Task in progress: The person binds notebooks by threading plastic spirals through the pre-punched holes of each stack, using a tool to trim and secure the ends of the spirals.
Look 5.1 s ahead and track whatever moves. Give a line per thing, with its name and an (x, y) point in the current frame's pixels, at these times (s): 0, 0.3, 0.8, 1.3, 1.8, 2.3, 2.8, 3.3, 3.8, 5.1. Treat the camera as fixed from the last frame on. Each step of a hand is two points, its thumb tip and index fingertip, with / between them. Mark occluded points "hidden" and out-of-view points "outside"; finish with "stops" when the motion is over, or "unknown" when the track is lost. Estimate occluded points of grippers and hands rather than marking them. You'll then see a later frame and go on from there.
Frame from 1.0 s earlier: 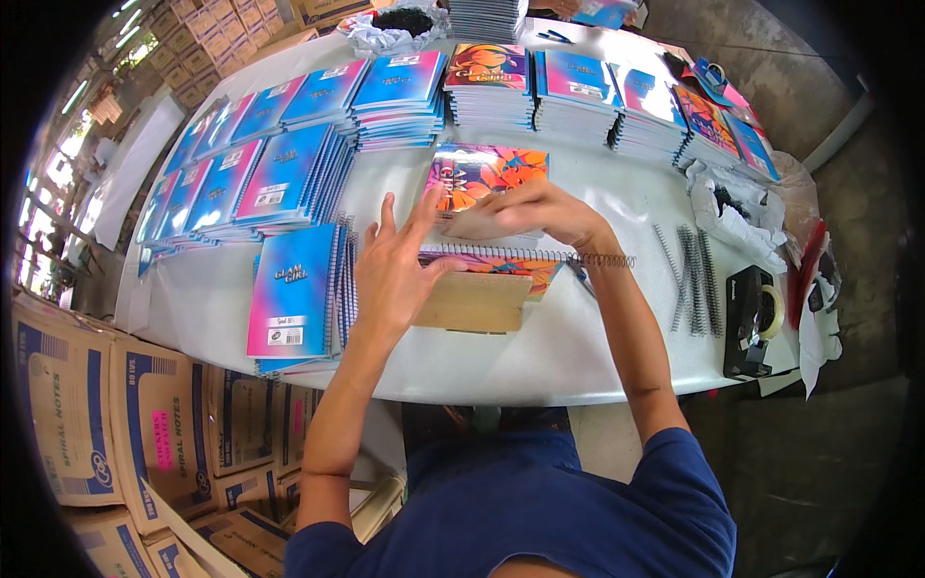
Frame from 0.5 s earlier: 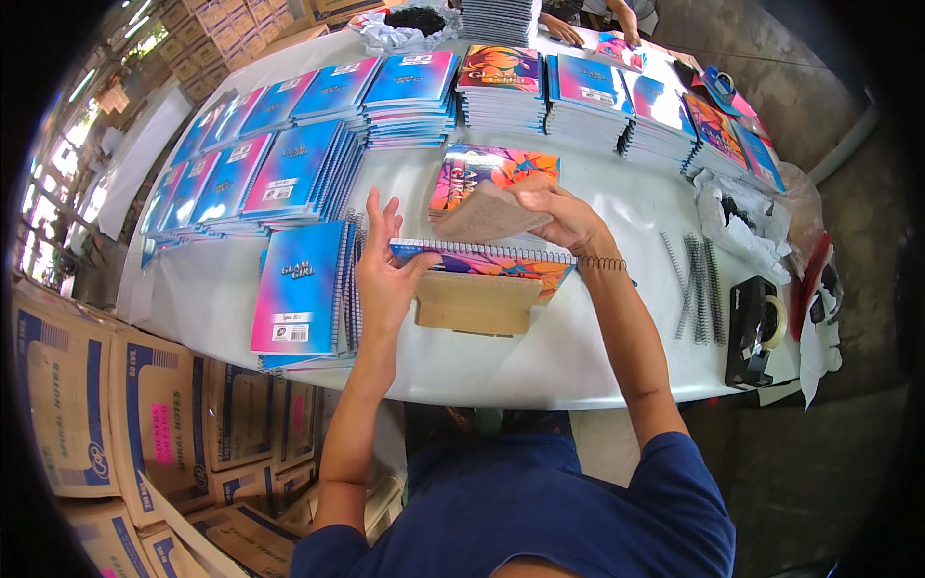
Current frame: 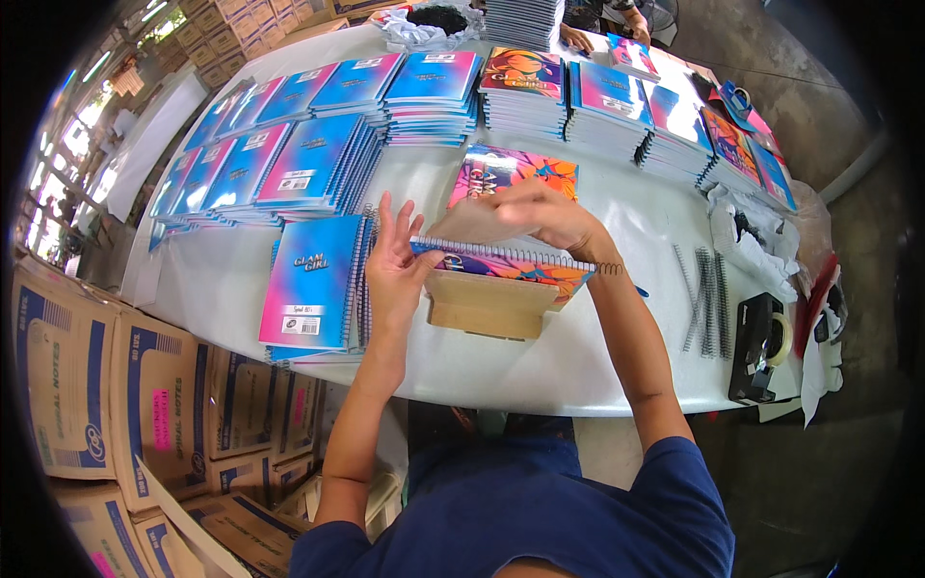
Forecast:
spiral-bound notebook with blue-pink and floral covers: (503, 269) (503, 264) (496, 265) (494, 257) (474, 260) (300, 256) (287, 276) (317, 293) stops
unbound notebook with orange floral cover: (517, 176) (517, 176) (517, 176) (517, 176) (517, 176) (517, 176) (517, 176) (520, 185) (528, 195) (487, 264)
brown rubbing pad: (477, 223) (557, 196) (656, 240) stops
blue-handled cutting pliers: (637, 289) (637, 289) (611, 288) (567, 348) (576, 327) (608, 273) stops
left hand: (440, 252)/(387, 195) (447, 233)/(452, 214) (511, 313)/(521, 254) (518, 310)/(543, 271) (453, 273)/(482, 228) (272, 308)/(242, 259) (246, 238)/(250, 211) (309, 248)/(302, 205) (442, 178)/(446, 165) (570, 269)/(574, 217)
right hand: (494, 205)/(474, 213) (573, 208)/(567, 197) (602, 304)/(609, 275) (550, 366)/(549, 333) (565, 327)/(553, 304) (521, 265)/(556, 188) (341, 314)/(317, 292) (571, 196)/(582, 210) (605, 234)/(608, 228) (624, 258)/(622, 243)

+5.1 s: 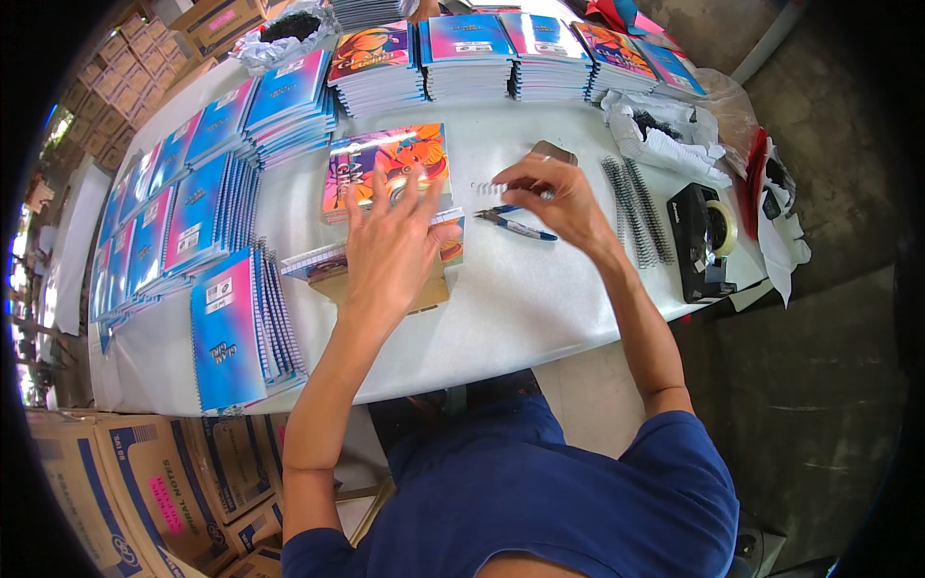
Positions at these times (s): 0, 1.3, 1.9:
brown rubbing pad: (554, 155) (554, 155) (533, 156)
black spiral coil: (499, 189) (487, 233) (521, 220)
left hand: (448, 229)/(434, 175) (469, 240)/(468, 195) (476, 262)/(481, 187)
right hand: (508, 198)/(501, 183) (486, 235)/(472, 223) (538, 179)/(530, 157)

